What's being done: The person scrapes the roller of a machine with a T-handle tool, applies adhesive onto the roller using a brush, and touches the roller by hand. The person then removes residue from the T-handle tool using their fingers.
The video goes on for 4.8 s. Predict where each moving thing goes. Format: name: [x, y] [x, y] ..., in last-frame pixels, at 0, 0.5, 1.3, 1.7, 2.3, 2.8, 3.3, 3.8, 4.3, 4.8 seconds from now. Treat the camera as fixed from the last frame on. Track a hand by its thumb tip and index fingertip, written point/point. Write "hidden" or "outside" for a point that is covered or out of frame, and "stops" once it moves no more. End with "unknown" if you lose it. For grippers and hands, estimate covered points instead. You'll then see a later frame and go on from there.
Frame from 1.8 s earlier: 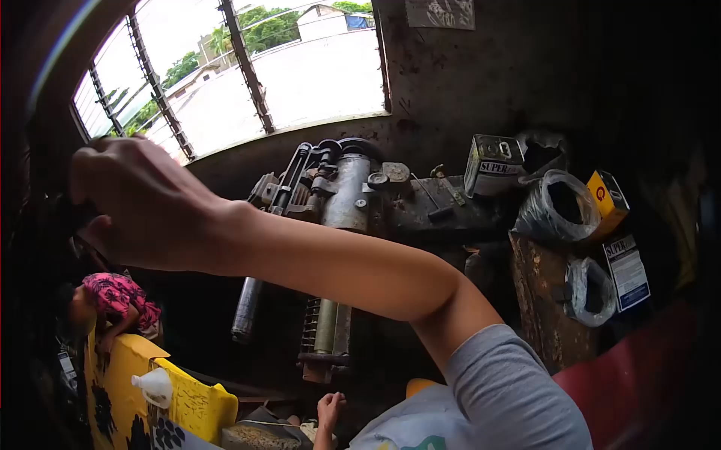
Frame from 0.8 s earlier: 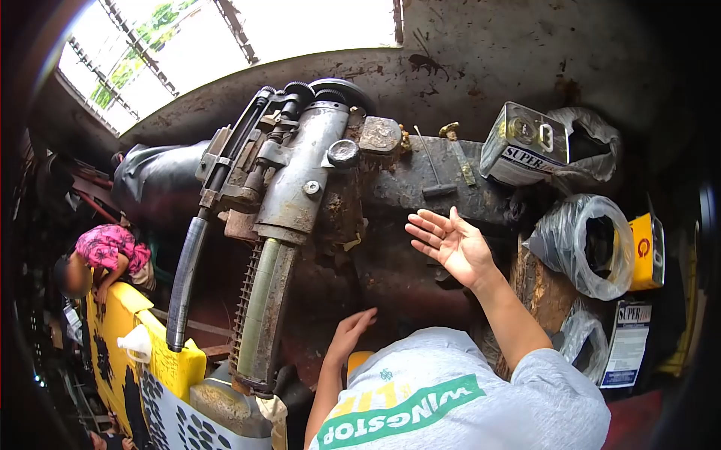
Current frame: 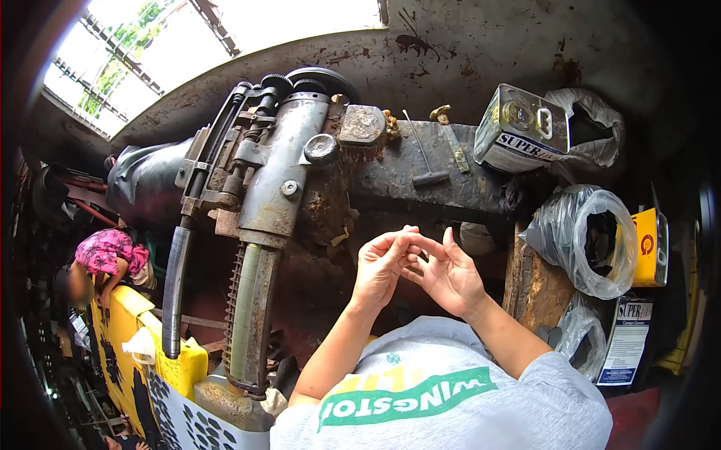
dark metal T-handle tool: [429, 175] [429, 175] [429, 175] [429, 175] [429, 175] [429, 175] [429, 175] [429, 175] [423, 175] [443, 157]
left hand: [400, 239]/[412, 230] [395, 237]/[407, 229] [387, 250]/[396, 253] [365, 272]/[363, 270] [368, 289]/[370, 304] [330, 341]/[338, 344] [324, 346]/[322, 340] [333, 346]/[307, 332] [328, 354]/[314, 347] [327, 356]/[326, 351]
right hand: [455, 228]/[409, 236] [446, 231]/[402, 234] [439, 244]/[395, 250] [406, 259]/[375, 262] [420, 216]/[392, 228] [410, 207]/[393, 210] [391, 215]/[382, 213] [411, 191]/[412, 165] [424, 189]/[420, 167] [448, 157]/[444, 149]

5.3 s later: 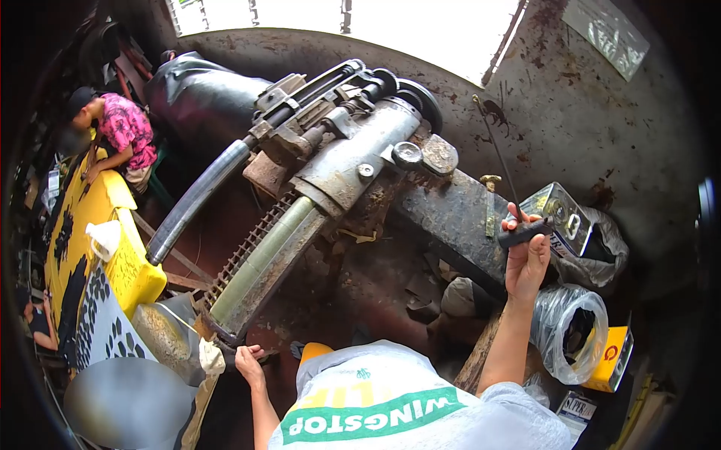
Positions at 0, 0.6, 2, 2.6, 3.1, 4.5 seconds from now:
dark metal T-handle tool: [523, 229] [511, 224] [196, 254] [187, 273] [182, 264] [208, 254]
left hand: [241, 346]/[253, 348] [189, 356]/[204, 354] [185, 310]/[182, 294] [176, 318]/[181, 308] [171, 309]/[167, 303] [181, 310]/[189, 300]
right hand: [543, 238]/[530, 217] [537, 218]/[508, 205] [169, 307]/[146, 293] [175, 325]/[147, 300] [168, 307]/[142, 294] [182, 304]/[169, 295]

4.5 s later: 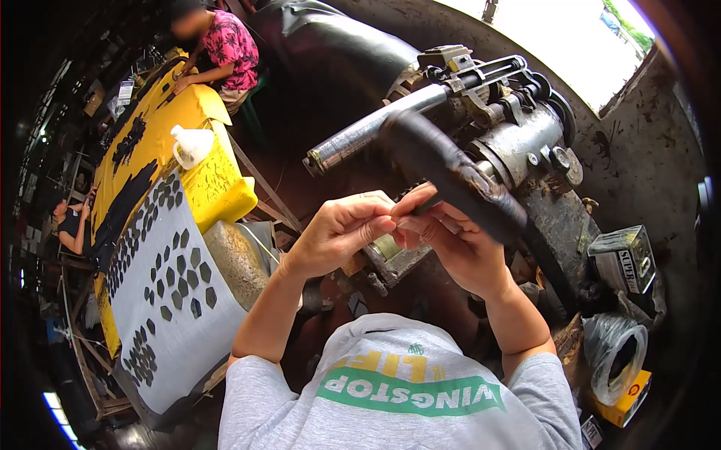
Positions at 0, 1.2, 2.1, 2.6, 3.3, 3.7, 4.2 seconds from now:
dark metal T-handle tool: [451, 180] [540, 213] [516, 315] [516, 318] [509, 330] [509, 331] [495, 345]
left hand: [393, 231]/[407, 222] [429, 239]/[440, 231] [454, 295]/[450, 279] [454, 301]/[454, 279] [459, 303]/[456, 282] [457, 309]/[444, 294] [455, 287]/[435, 290]
right hand: [409, 225]/[400, 209] [461, 228]/[458, 220] [454, 302]/[466, 285] [460, 302]/[460, 298] [454, 322]/[464, 296] [446, 330]/[462, 300] [442, 324]/[454, 301]

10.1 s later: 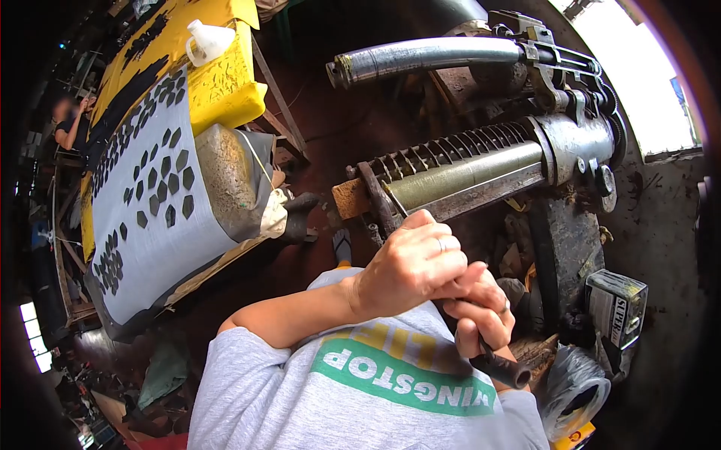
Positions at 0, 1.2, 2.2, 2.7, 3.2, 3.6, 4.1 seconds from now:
dark metal T-handle tool: [491, 362] [605, 340] [574, 240] stops
glue-crusted brush: [591, 256] [591, 256] [591, 256] [600, 243] [639, 257] [525, 188] [432, 218]
left hand: [471, 271]/[449, 271] [593, 316]/[614, 295] [431, 263]/[449, 267] [316, 269]/[319, 266] [287, 236]/[284, 240] [249, 157]/[243, 151] [245, 159]/[244, 154]
right hand: [456, 315]/[451, 305] [609, 352]/[603, 332] [570, 246]/[579, 238] [589, 256]/[591, 257] [631, 255]/[631, 252] [509, 249]/[534, 207] [433, 266]/[444, 220]

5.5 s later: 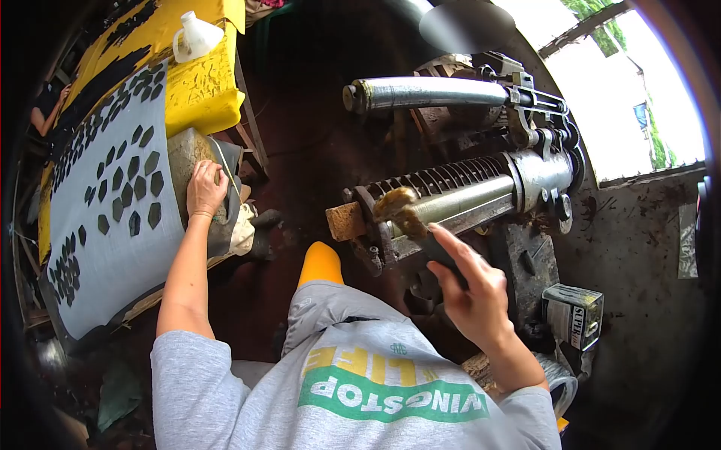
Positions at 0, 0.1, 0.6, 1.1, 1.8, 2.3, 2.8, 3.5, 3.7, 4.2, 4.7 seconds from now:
glue-crusted brush: [422, 234] [425, 231] [423, 229] [423, 225] [439, 222] [433, 225] [429, 225] [440, 232] [429, 236] [435, 243] [456, 242]
right hand: [443, 264]/[447, 226] [447, 265]/[447, 227] [439, 264]/[438, 222] [441, 262]/[440, 220] [451, 257]/[456, 215] [448, 264]/[456, 214] [443, 270]/[448, 222] [457, 280]/[464, 227] [450, 277]/[454, 231] [447, 279]/[455, 237] [459, 278]/[471, 238]

